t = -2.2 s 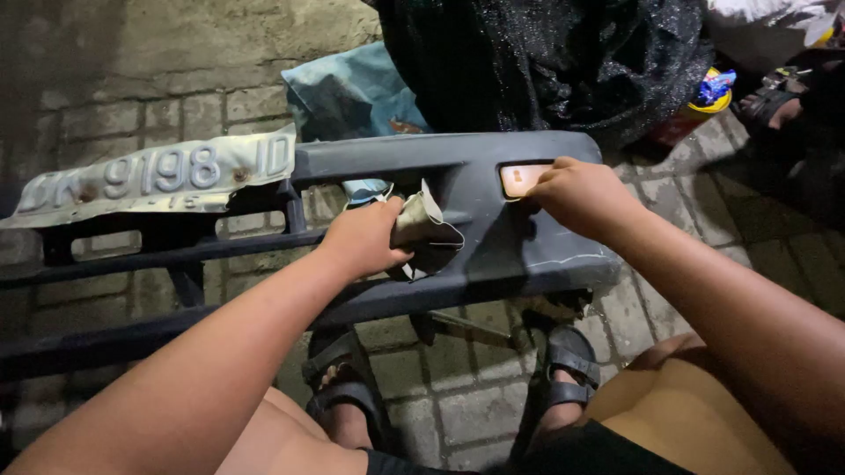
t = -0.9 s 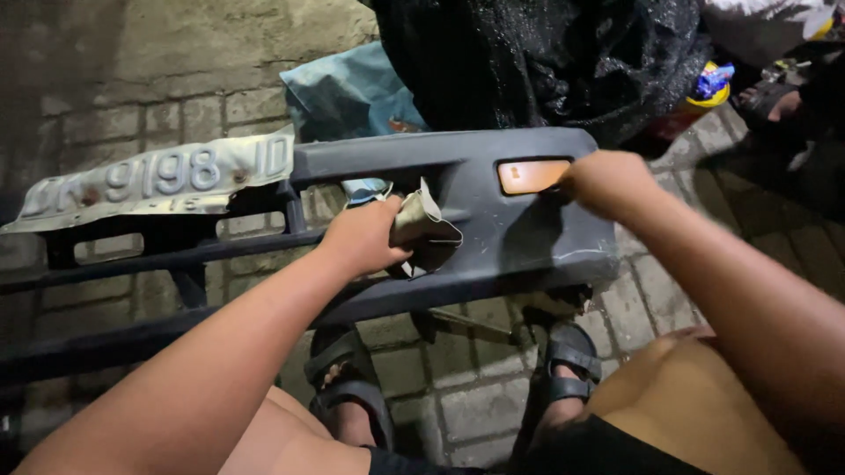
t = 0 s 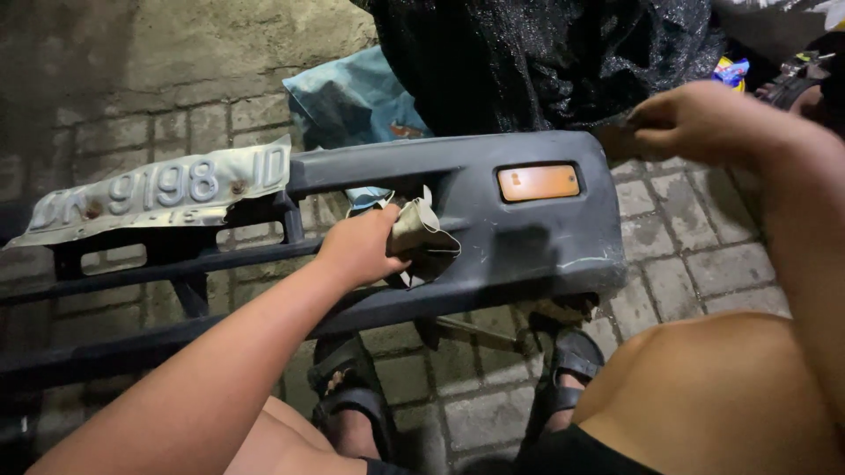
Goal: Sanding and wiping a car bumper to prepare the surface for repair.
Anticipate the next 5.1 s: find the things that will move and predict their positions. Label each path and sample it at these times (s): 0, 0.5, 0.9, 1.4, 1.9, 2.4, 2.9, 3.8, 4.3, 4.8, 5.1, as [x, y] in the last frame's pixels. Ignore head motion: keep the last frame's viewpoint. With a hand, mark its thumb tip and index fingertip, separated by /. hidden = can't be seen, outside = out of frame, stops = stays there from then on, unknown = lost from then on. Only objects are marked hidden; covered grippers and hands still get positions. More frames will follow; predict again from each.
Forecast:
small tan piece of sandpaper: [621, 135] [565, 138] [516, 149] [470, 153] [461, 153] [482, 142] [504, 140] [547, 143] [551, 142] [573, 144] [532, 163]
right hand: [639, 142]/[625, 131] [578, 145]/[570, 137] [540, 158]/[530, 150] [491, 152]/[475, 156] [491, 159]/[466, 151] [512, 156]/[486, 138] [534, 155]/[509, 140] [561, 163]/[553, 149] [572, 154]/[561, 146] [595, 159]/[579, 143] [551, 180]/[532, 159]

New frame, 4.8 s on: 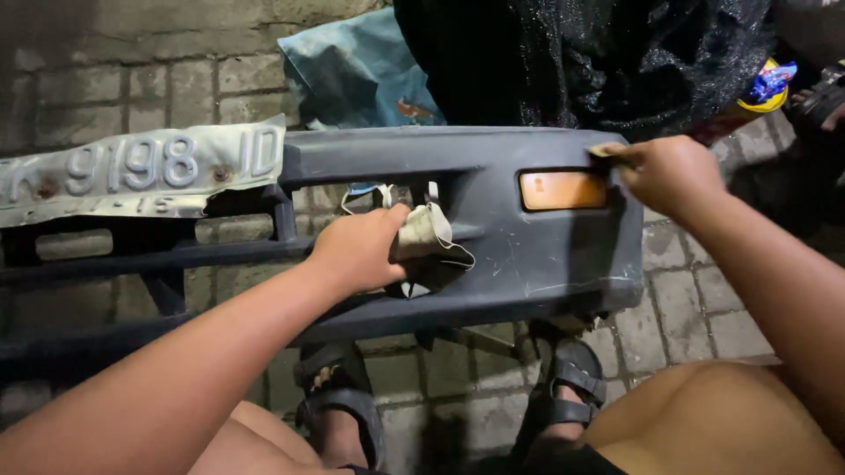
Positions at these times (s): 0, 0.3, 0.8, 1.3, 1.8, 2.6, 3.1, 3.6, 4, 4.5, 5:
small tan piece of sandpaper: [605, 150] [559, 168] [538, 137] [485, 137] [443, 162] [534, 179] [622, 159] [556, 163] [547, 163] stops
right hand: [628, 171]/[611, 149] [578, 191]/[559, 164] [569, 164]/[542, 136] [517, 155]/[491, 134] [471, 176]/[438, 170] [566, 187]/[534, 183] [635, 173]/[641, 164] [570, 160]/[572, 160] [569, 158]/[569, 162] [563, 164]/[568, 171] [557, 165]/[560, 169]

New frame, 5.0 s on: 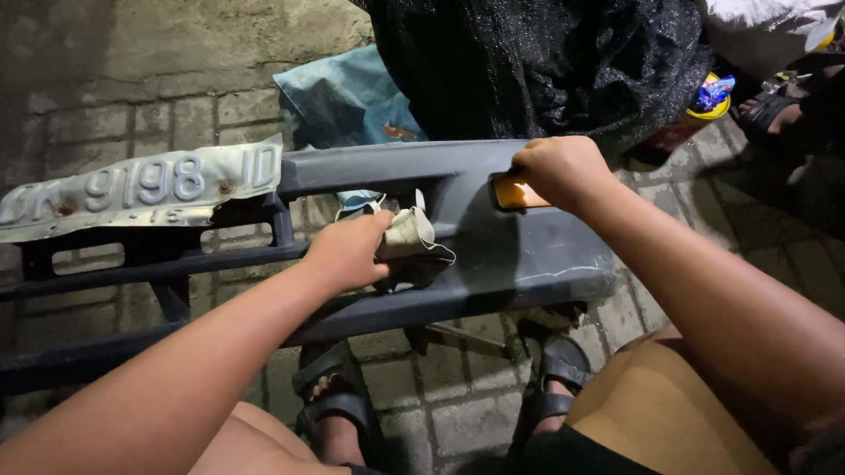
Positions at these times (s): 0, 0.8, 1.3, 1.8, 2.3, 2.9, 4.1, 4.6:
small tan piece of sandpaper: [512, 173] [518, 174] [523, 171] [519, 171] [533, 171] [518, 173] [523, 175] [525, 176]
right hand: [522, 169]/[525, 172] [523, 172]/[536, 175] [530, 175]/[531, 168] [532, 167]/[531, 170] [556, 165]/[555, 171] [529, 171]/[532, 171] [530, 176]/[532, 175] [543, 174]/[544, 178]

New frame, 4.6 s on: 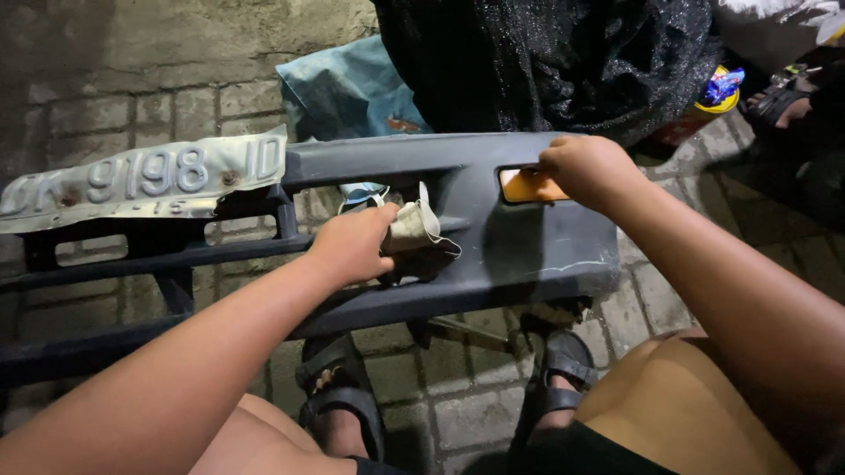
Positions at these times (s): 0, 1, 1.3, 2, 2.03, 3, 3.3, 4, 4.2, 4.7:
small tan piece of sandpaper: [532, 169] [529, 169] hidden hidden hidden [514, 203] [530, 203] [537, 203] [540, 200] [523, 200]
right hand: [551, 167]/[552, 171] [531, 180]/[537, 162] [529, 167]/[527, 175] [533, 175]/[535, 171] [535, 176]/[536, 169] [520, 196]/[528, 193] [544, 198]/[540, 194] [552, 192]/[548, 193] [566, 192]/[550, 191] [547, 190]/[541, 196]

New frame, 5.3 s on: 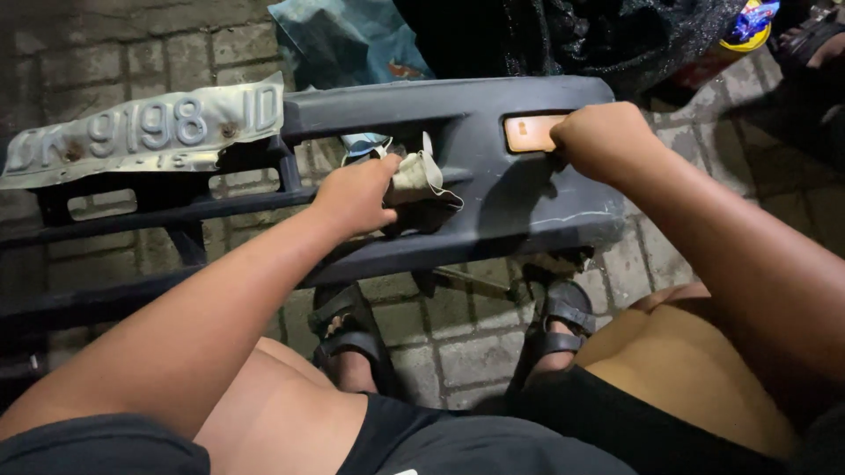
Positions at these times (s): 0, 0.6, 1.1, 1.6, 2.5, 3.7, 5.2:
small tan piece of sandpaper: [554, 153] [535, 149] [472, 126] [471, 133] [446, 163] [485, 80] [586, 76]
crumpled off-white rag: [415, 177] [417, 175] [419, 166] [390, 152] [379, 166] [459, 194] [467, 119]
left hand: [393, 215]/[389, 173] [395, 211]/[397, 172] [402, 194]/[411, 157] [374, 162]/[356, 127] [367, 179]/[353, 158] [428, 188]/[440, 186] [430, 151]/[476, 117]
right hand: [579, 137]/[575, 142] [553, 141]/[553, 149] [493, 136]/[474, 134] [484, 153]/[460, 152] [472, 174]/[447, 174] [501, 80]/[489, 85] [592, 87]/[576, 73]

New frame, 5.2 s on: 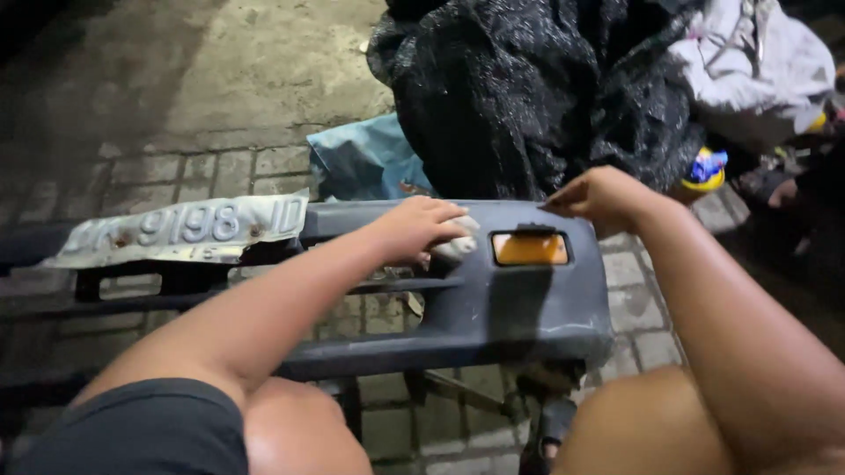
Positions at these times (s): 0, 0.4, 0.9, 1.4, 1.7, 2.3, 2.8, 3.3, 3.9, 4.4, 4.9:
small tan piece of sandpaper: [554, 208] [558, 201] [482, 211] [458, 213] [522, 204] [522, 207] [505, 222] [537, 196] [504, 212] [503, 227] [505, 242]
crumpled off-white rag: [457, 235] [434, 198] [425, 212] [414, 200] [413, 201] [415, 199] [415, 196] [414, 198] [412, 199] [463, 273] [467, 265]
left hand: [424, 260]/[464, 234] [439, 216]/[422, 198] [416, 240]/[425, 200] [418, 219]/[405, 194] [416, 220]/[404, 195] [419, 218]/[405, 195] [417, 218]/[408, 196] [415, 220]/[403, 194] [412, 221]/[404, 192] [446, 291]/[470, 264] [470, 319]/[482, 253]
right hand: [559, 217]/[546, 205] [561, 207]/[555, 197] [494, 219]/[487, 218] [482, 227]/[453, 222] [535, 214]/[518, 208] [539, 221]/[527, 215] [515, 231]/[506, 232] [543, 205]/[535, 197] [524, 228]/[508, 221] [529, 228]/[523, 233] [517, 260]/[512, 264]

